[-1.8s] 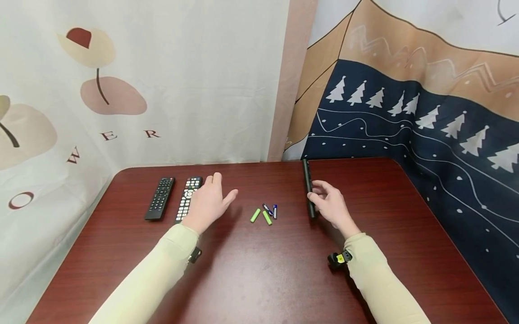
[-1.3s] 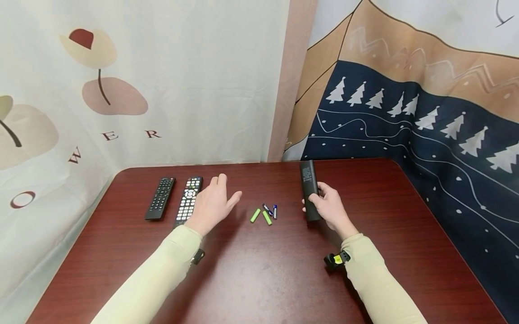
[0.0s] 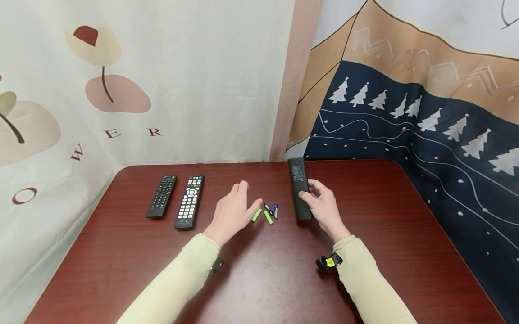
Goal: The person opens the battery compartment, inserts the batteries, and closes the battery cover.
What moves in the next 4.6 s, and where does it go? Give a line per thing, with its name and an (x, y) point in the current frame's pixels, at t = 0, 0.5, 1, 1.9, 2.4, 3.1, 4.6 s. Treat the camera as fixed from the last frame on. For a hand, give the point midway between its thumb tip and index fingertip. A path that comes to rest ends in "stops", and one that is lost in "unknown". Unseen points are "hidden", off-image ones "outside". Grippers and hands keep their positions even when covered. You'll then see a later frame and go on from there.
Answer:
black battery cover: (303, 211) (293, 210) (288, 210) (284, 211) (282, 213) (282, 210) (271, 204)
left hand: (246, 196) (260, 203) (273, 207) (277, 211) (276, 212) (278, 212) (264, 210)

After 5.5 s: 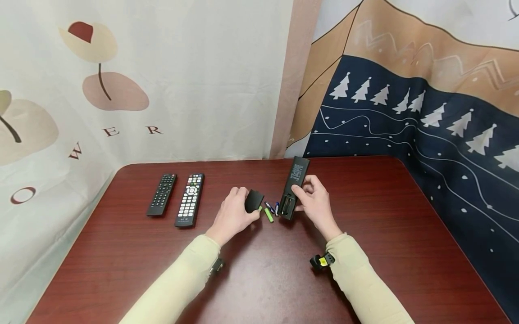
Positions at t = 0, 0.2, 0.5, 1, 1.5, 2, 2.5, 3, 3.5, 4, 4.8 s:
black battery cover: (254, 201) (248, 201) (242, 201) (236, 206) (234, 207) (237, 206) (233, 206) stops
left hand: (246, 206) (240, 205) (234, 206) (227, 211) (225, 212) (227, 211) (238, 212) (249, 213) (250, 214) (251, 216) (258, 213)

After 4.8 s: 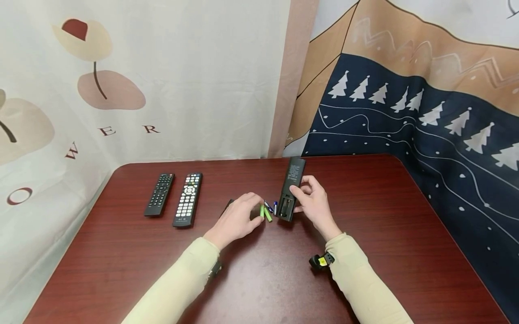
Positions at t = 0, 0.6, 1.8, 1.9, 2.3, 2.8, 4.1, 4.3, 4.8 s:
green battery: (262, 212) (270, 209) (282, 212) stops
left hand: (256, 213) (263, 212) (274, 219) (275, 219) (276, 217) (276, 217) (274, 219) (275, 216) (270, 212)

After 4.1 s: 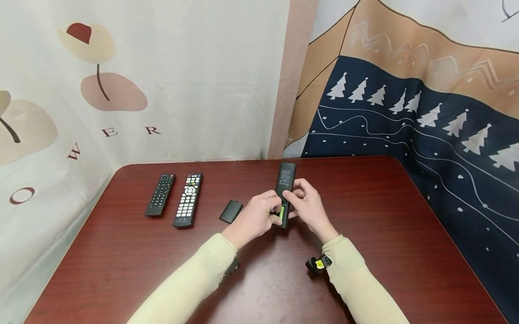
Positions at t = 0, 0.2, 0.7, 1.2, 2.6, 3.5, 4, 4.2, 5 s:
left hand: (273, 219) (274, 216) (269, 212) (264, 211) (262, 218) (262, 217) (261, 218) (259, 218) (261, 212)

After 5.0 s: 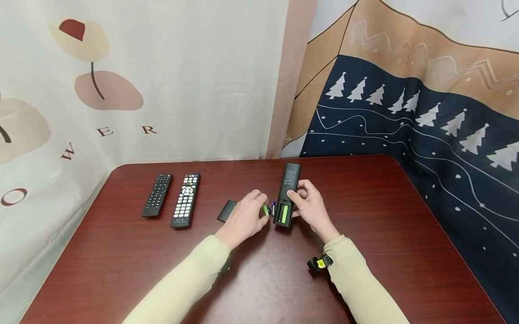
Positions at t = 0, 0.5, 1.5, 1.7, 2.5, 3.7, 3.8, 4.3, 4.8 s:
green battery: (266, 211) (269, 209) (275, 211) (275, 212) (278, 214) (279, 214) stops
left hand: (260, 213) (263, 209) (269, 212) (269, 214) (271, 215) (276, 216) stops

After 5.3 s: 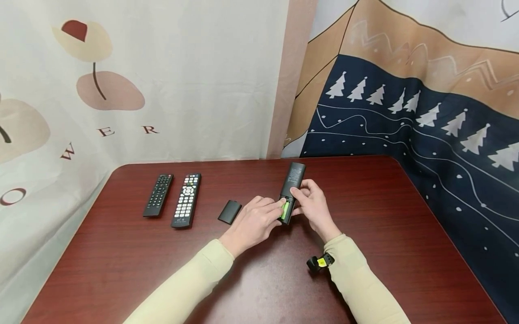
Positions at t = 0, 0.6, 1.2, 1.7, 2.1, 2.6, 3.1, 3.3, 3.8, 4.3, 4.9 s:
black battery cover: (230, 212) (230, 212) (230, 212) (230, 212) (232, 210) (235, 208) (238, 207) (238, 207) (241, 206) (244, 206) (251, 203)
left hand: (274, 220) (273, 219) (263, 212) (252, 209) (246, 209) (236, 209) (231, 209) (230, 209) (230, 208) (234, 205) (244, 204)

